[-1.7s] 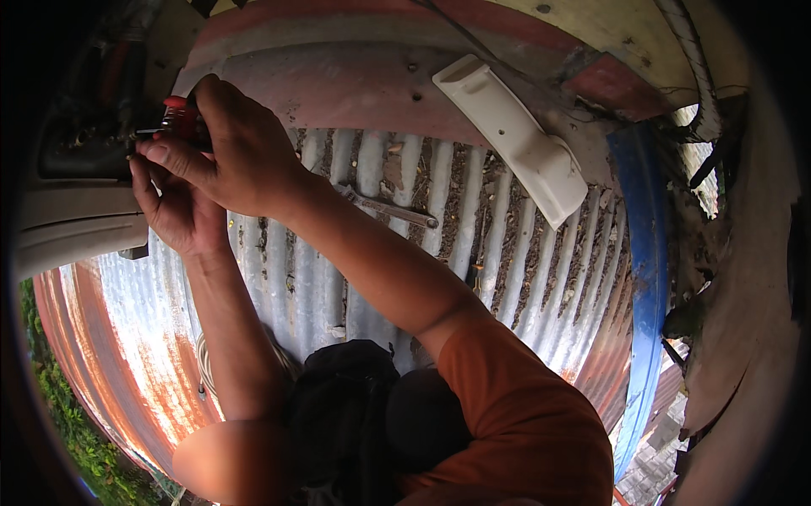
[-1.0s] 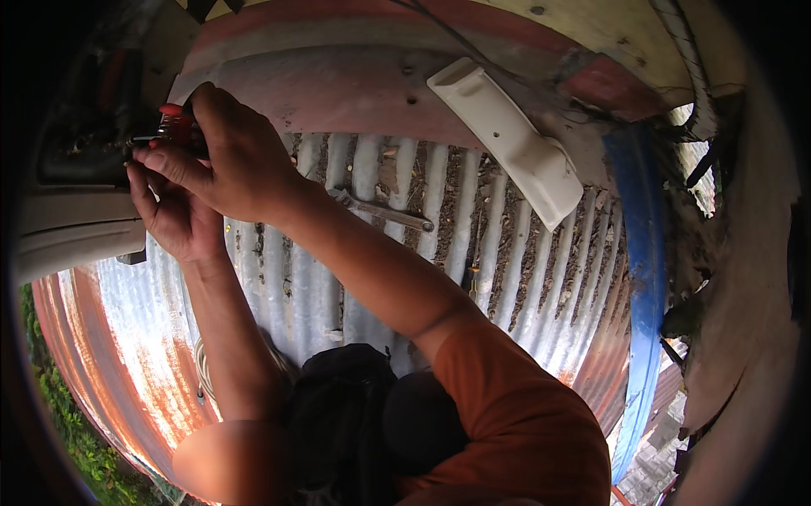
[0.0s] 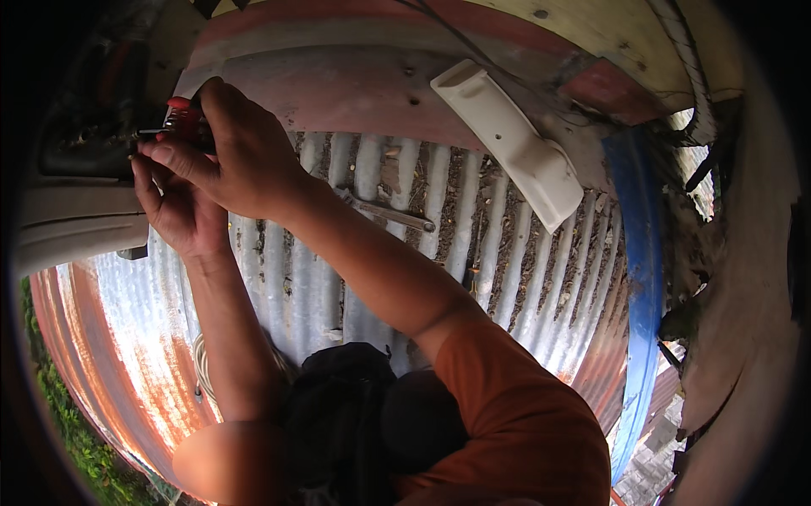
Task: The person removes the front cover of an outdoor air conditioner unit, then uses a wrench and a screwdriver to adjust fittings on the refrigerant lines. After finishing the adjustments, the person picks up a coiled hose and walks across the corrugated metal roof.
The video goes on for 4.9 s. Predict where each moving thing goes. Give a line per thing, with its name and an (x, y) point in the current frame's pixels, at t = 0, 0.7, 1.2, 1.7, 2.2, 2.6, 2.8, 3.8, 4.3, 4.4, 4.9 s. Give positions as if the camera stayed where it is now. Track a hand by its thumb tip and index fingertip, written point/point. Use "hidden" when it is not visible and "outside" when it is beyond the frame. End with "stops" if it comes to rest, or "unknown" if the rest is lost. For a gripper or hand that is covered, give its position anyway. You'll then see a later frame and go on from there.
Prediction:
red and black folding hex key set: (184, 120) (195, 117) (195, 114) (196, 113) (199, 113) (203, 112) (203, 112) (204, 112) (199, 126) (193, 137) (94, 151)
left hand: (133, 171)/(138, 151) (140, 169)/(143, 150) (143, 166)/(144, 151) (143, 166)/(144, 151) (140, 169)/(145, 151) (140, 169)/(145, 150) (142, 167)/(143, 150) (142, 167)/(143, 150) (153, 174)/(189, 135) (155, 171)/(198, 138) (81, 227)/(121, 177)
right hand: (153, 169)/(202, 126) (163, 158)/(203, 114) (163, 153)/(203, 115) (165, 153)/(204, 115) (168, 153)/(208, 117) (171, 154)/(211, 121) (167, 158)/(209, 122) (169, 158)/(208, 118) (171, 164)/(207, 128) (170, 193)/(205, 127) (100, 163)/(94, 109)

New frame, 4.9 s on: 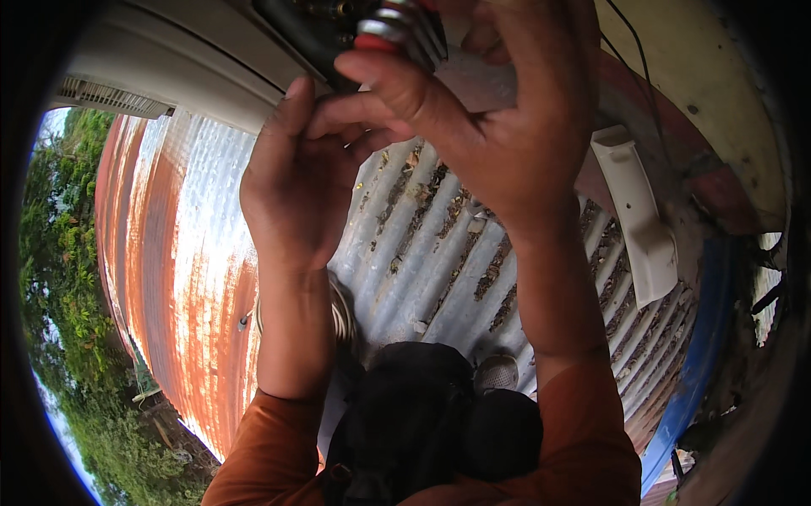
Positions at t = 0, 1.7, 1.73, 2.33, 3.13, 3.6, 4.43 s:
red and black folding hex key set: (398, 28) (411, 126) (398, 125) (383, 48) (421, 115) (391, 41) hidden
left hand: (276, 95)/(363, 77) (285, 163)/(331, 126) (287, 163)/(329, 127) (339, 126)/(370, 85) (288, 173)/(297, 135) (312, 126)/(328, 85) (313, 148)/(277, 126)
right hand: (393, 44)/outside (420, 143)/(407, 145) (392, 183)/(382, 176) (419, 101)/(397, 130) (443, 80)/(415, 124) (376, 98)/(409, 90) (276, 90)/(323, 37)

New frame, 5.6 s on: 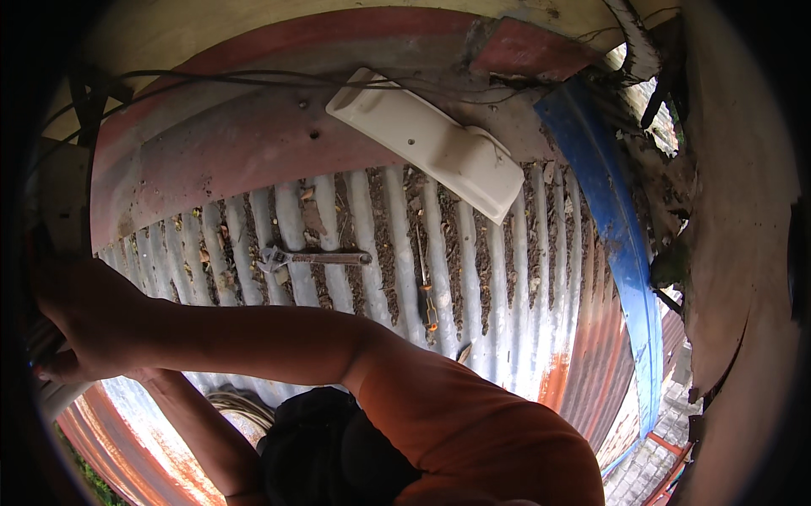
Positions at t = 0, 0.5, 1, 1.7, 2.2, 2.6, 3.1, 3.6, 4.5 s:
red and black folding hex key set: (46, 344) hidden hidden hidden hidden hidden hidden hidden (52, 315)
left hand: (97, 344)/(99, 308) (95, 337)/(100, 302) (97, 329)/(101, 297) (95, 328)/(100, 285) (98, 328)/(103, 284) (101, 326)/(104, 281) (103, 327)/(102, 282) (104, 324)/(103, 277) (164, 311)/(178, 296)
right hand: (63, 371)/(48, 304) (60, 368)/(47, 304) (57, 362)/(40, 240) (55, 357)/(49, 277) (51, 351)/(47, 272) (51, 361)/(42, 280) (52, 362)/(39, 281) (55, 359)/(40, 263) (77, 391)/(49, 299)

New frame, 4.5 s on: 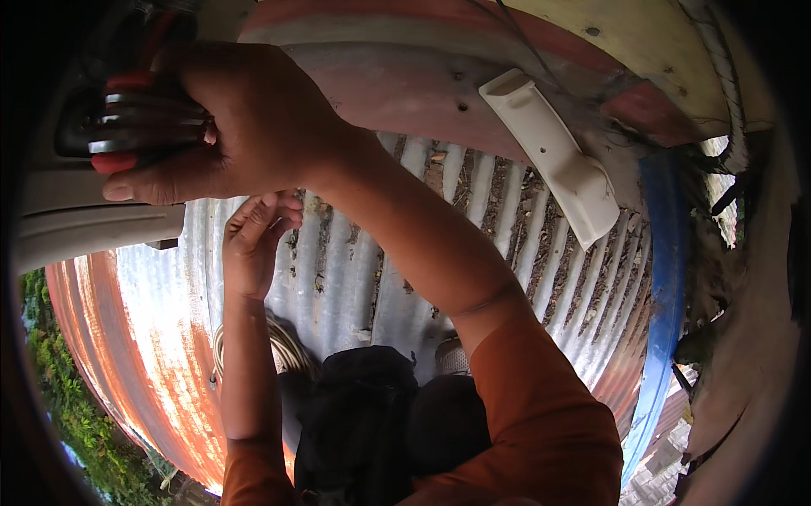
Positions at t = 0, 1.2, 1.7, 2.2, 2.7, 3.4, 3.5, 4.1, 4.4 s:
red and black folding hex key set: (146, 123) (173, 85) (460, 143) (456, 212) (456, 212) (456, 212) (456, 212) hidden hidden
coiled beige hose with spray gun: (272, 354) (260, 358) (261, 355) (263, 360) (234, 436) outside outside outside hidden
left hand: (263, 202)/(284, 195) (298, 334)/(268, 334) (299, 330)/(267, 334) (302, 327)/(270, 331) (250, 442)/(245, 416) outside outside outside unknown
right hand: (132, 231)/(152, 104) (124, 167)/(125, 111) (435, 160)/(467, 161) (474, 216)/(490, 203) (421, 395)/(429, 392) (370, 476)/(366, 473) (376, 488)/(366, 478) outside outside

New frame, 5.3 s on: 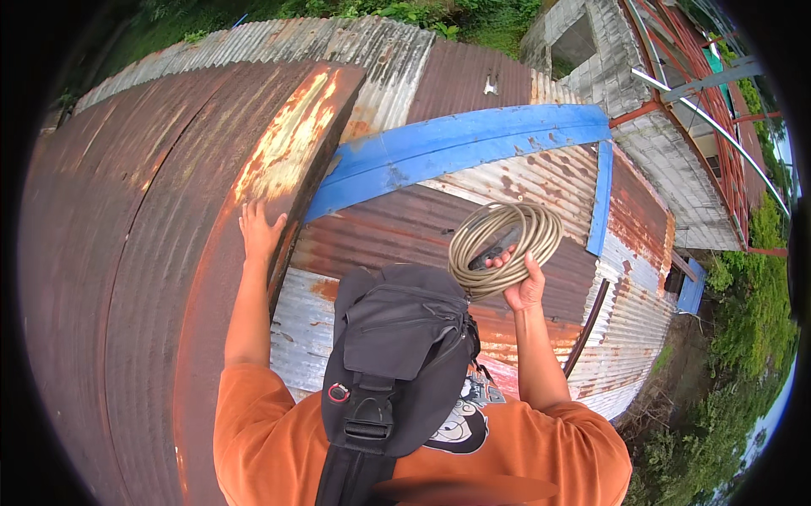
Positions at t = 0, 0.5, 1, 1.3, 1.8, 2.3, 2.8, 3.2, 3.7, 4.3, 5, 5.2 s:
coiled beige hose with spray gun: (504, 249) (535, 157) (533, 79) (515, 52) (485, 12) outside outside outside outside stops
left hand: (281, 215)/(263, 197) (339, 144)/(323, 119) (338, 150)/(326, 129) (351, 108)/(330, 105) (359, 101)/(327, 97) (364, 103)/(332, 101) (360, 99)/(340, 101) (337, 79)/(331, 88) (218, 78)/(210, 86) (209, 104)/(198, 117) (203, 94)/(202, 107) (205, 91)/(197, 109)
right hand: (532, 252)/(513, 249) (586, 151)/(571, 147) (575, 70)/(567, 69) (548, 39)/(541, 40) outside/(501, 2) outside outside outside outside stops

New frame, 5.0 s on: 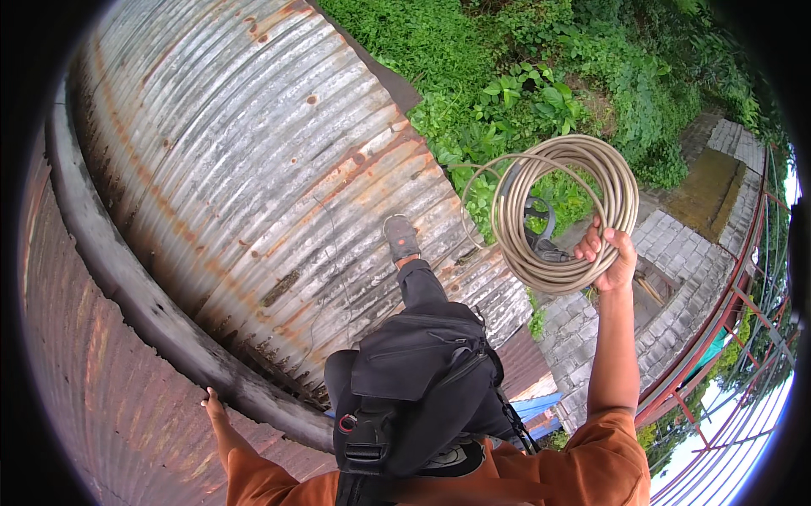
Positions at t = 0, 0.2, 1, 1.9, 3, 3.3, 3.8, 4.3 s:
coiled beige hose with spray gun: (564, 215) (572, 209) (575, 176) (516, 47) (471, 54) (469, 53) (507, 88) (486, 90)
left hand: (204, 381)/(208, 391) (206, 378)/(202, 394) (302, 181)/(304, 177) (478, 31)/(503, 39) (447, 34)/(478, 8) (458, 26)/(484, 8) (511, 87)/(528, 61) (499, 88)/(494, 76)
right hand: (611, 230)/(596, 219) (616, 224)/(603, 214) (618, 193)/(607, 184) (515, 136)/(514, 128) (504, 119)/(499, 120) (537, 122)/(528, 118) (484, 99)/(485, 108) (481, 92)/(481, 101)

